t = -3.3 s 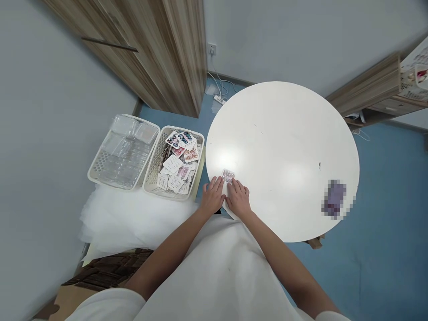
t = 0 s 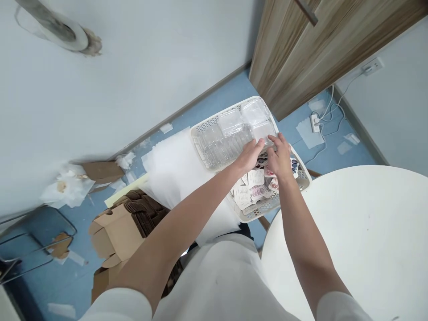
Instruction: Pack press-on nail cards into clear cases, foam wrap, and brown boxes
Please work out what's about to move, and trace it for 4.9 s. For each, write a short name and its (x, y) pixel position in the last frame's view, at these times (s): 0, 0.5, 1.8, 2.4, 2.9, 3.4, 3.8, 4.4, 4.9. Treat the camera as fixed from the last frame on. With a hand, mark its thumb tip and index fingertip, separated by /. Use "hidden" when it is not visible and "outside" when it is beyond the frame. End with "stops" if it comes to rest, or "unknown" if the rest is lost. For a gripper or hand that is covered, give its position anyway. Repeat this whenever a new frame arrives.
clear plastic hinged case: (262, 132) (255, 168) outside outside outside outside outside outside outside
left hand: (260, 142)/(262, 140) (244, 172)/(243, 169) outside outside outside outside outside outside outside
right hand: (268, 147)/(268, 137) (263, 182)/(264, 171) outside outside outside outside outside outside outside

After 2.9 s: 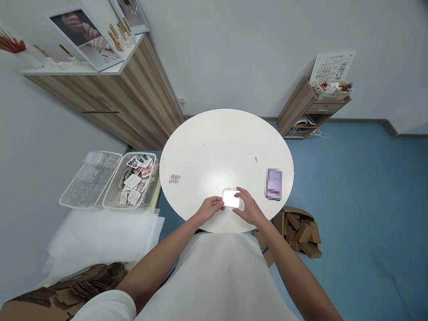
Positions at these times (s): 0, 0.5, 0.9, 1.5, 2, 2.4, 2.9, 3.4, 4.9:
clear plastic hinged case: (231, 198) (230, 202) (232, 201) (233, 202) (235, 198) (230, 199) (226, 193) (225, 184) (224, 184)
left hand: (225, 205)/(225, 202) (228, 216)/(224, 191) (231, 214)/(226, 191) (228, 212)/(224, 193) (230, 214)/(228, 205) (225, 212)/(222, 205) (221, 207)/(218, 201) (221, 202)/(218, 194) (171, 188)/(168, 175)
right hand: (236, 211)/(234, 198) (235, 216)/(234, 202) (236, 215)/(236, 200) (236, 214)/(237, 200) (242, 197)/(238, 194) (238, 211)/(239, 201) (229, 208)/(234, 197) (229, 201)/(231, 192) (180, 189)/(185, 178)

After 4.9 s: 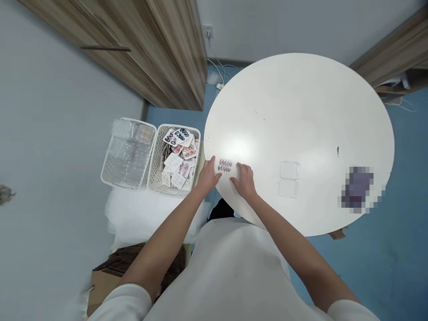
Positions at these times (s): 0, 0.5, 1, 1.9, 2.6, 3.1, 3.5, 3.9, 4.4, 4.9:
card of pink press-on nails: (225, 166) (225, 165) (243, 178) (289, 188) (286, 186) (286, 185) (285, 186) (286, 195) (280, 218) (282, 226)
clear plastic hinged case: (289, 179) (289, 179) (289, 179) (289, 179) (289, 179) (289, 177) (287, 178) (289, 188) (284, 211) (282, 228)
left hand: (221, 173)/(216, 156) (220, 172)/(221, 159) (235, 184)/(239, 169) (281, 197)/(282, 181) (278, 194)/(281, 179) (278, 195)/(281, 179) (280, 191)/(274, 181) (280, 193)/(275, 188) (274, 214)/(268, 204) (272, 223)/(268, 211)
right hand: (234, 177)/(238, 163) (231, 173)/(233, 160) (248, 187)/(252, 170) (294, 198)/(294, 182) (290, 195)/(291, 180) (291, 196)/(291, 180) (291, 197)/(291, 180) (295, 205)/(293, 188) (308, 211)/(295, 200) (304, 232)/(299, 223)

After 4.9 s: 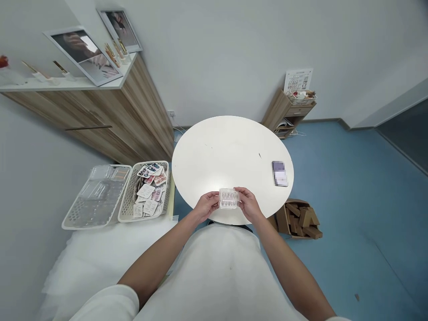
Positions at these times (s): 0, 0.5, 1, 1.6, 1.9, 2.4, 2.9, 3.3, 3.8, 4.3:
card of pink press-on nails: (229, 199) (231, 200) (240, 194) (234, 196) (214, 190) (184, 178) (184, 175) stops
clear plastic hinged case: (229, 199) (231, 200) (240, 194) (234, 196) (214, 190) (184, 178) (183, 175) stops
left hand: (221, 198)/(221, 195) (223, 199)/(223, 196) (235, 202)/(233, 197) (230, 203)/(226, 198) (212, 197)/(208, 191) (183, 187)/(177, 181) (182, 185)/(178, 178) (182, 186)/(177, 179) (186, 190)/(176, 184) (202, 203)/(199, 199)
right hand: (239, 194)/(237, 191) (239, 202)/(239, 195) (247, 196)/(247, 190) (240, 195)/(239, 190) (221, 193)/(221, 185) (185, 182)/(189, 176) (184, 182)/(190, 172) (184, 184)/(192, 171) (197, 187)/(203, 179) (216, 199)/(213, 196)

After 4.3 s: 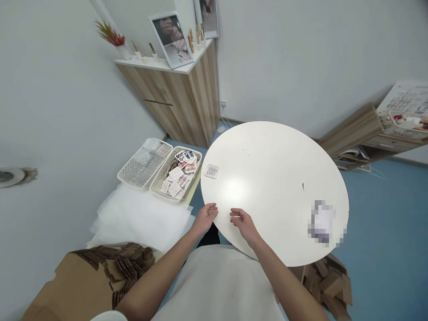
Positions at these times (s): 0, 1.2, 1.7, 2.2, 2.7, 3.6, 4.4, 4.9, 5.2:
white foam wrap sheet: (144, 218) (144, 218) (144, 218) (138, 213) (143, 215) (210, 199) (263, 200) stops
left hand: (218, 211)/(216, 205) (162, 233)/(159, 228) (161, 208)/(163, 214) (152, 219)/(156, 220) (148, 221)/(149, 222) (196, 223)/(184, 212) (249, 214)/(250, 205) (251, 220)/(253, 210) (252, 220)/(253, 210)
right hand: (232, 217)/(231, 211) (164, 233)/(169, 222) (169, 225)/(160, 217) (155, 222)/(151, 218) (153, 210)/(152, 211) (226, 227)/(223, 213) (277, 234)/(278, 218) (268, 232)/(269, 216) (271, 233)/(271, 216)

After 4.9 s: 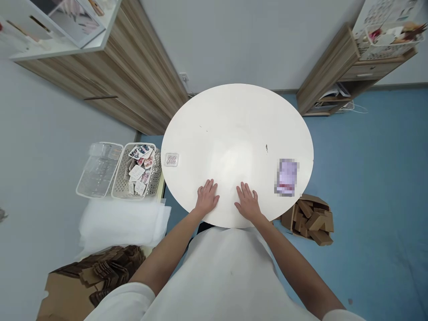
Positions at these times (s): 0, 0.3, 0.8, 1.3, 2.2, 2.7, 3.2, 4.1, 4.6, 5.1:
card of pink press-on nails: (171, 160) (171, 160) (171, 160) (169, 160) (227, 188) (226, 191) (223, 194) (223, 194) (221, 194) hidden
clear plastic hinged case: (171, 160) (171, 160) (171, 160) (170, 160) (227, 188) (226, 191) (223, 194) (223, 194) (221, 194) (218, 205)
white foam wrap sheet: (229, 169) (229, 169) (229, 169) (229, 169) (229, 169) (229, 169) (230, 180) (231, 176) (231, 178) (228, 183)
left hand: (218, 197)/(219, 187) (219, 196)/(220, 186) (188, 182)/(186, 173) (168, 167)/(168, 162) (221, 192)/(223, 186) (222, 198)/(222, 190) (214, 213)/(217, 204) (209, 192)/(210, 183) (216, 201)/(223, 198) (218, 212)/(221, 203)
right hand: (237, 202)/(237, 187) (240, 202)/(239, 187) (202, 182)/(206, 170) (168, 174)/(176, 163) (234, 203)/(233, 190) (234, 206)/(233, 192) (229, 208)/(228, 209) (239, 200)/(238, 202) (234, 203)/(229, 201) (225, 213)/(224, 201)

